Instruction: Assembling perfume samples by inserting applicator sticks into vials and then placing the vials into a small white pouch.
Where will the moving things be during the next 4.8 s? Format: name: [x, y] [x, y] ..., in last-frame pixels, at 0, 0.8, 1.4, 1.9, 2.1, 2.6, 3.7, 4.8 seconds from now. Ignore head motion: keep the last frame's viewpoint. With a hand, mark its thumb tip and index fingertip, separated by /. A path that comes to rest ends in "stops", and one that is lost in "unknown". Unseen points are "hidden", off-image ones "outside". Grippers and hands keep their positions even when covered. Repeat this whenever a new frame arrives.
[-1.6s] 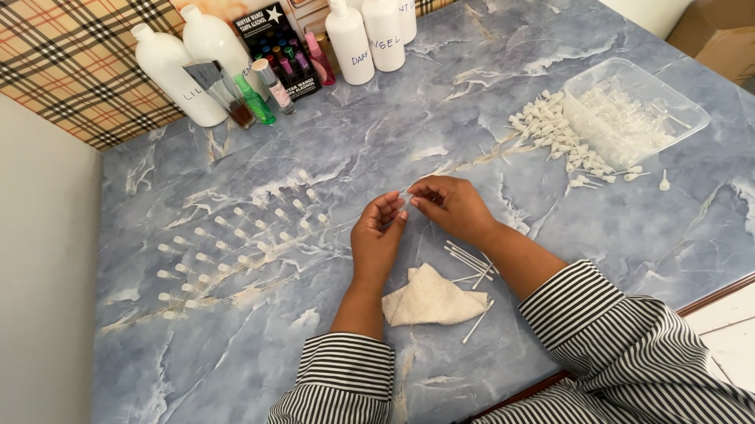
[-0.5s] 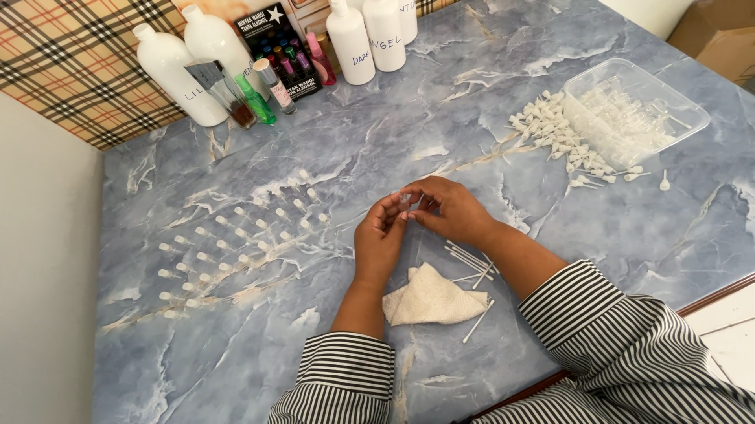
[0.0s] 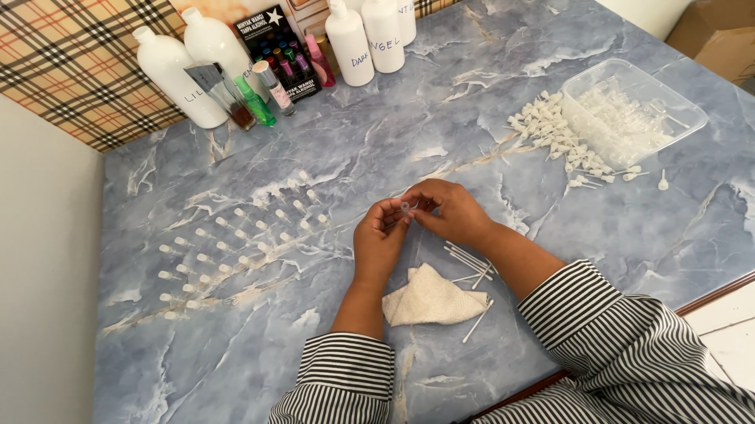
small clear vial: [406, 208] [400, 224] [400, 239] [402, 244] [403, 241] [397, 231] stops
small white cloth pouch: [432, 300] [432, 300] [432, 300] [432, 300] [432, 300] [432, 300] [427, 261] [416, 242]
left hand: [410, 217]/[403, 202] [408, 235]/[398, 219] [406, 246]/[398, 232] [407, 247]/[402, 233] [408, 247]/[401, 232] [400, 241]/[397, 222] [397, 239]/[392, 220] [398, 238]/[389, 221]
right hand: [410, 213]/[404, 199] [403, 228]/[399, 218] [403, 240]/[398, 228] [407, 251]/[408, 236] [406, 247]/[410, 235] [407, 243]/[405, 227] [413, 253]/[412, 228] [403, 222]/[402, 217]

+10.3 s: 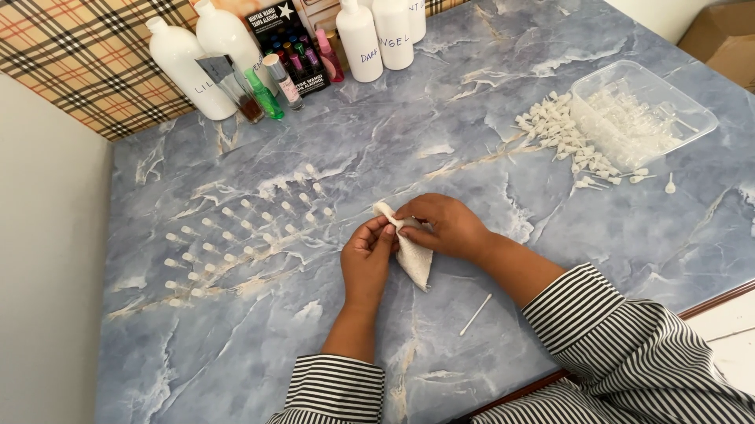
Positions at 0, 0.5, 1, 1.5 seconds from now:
left hand: [390, 226]/[389, 218] [382, 224]/[381, 213] [388, 225]/[385, 214] [370, 222]/[374, 214]

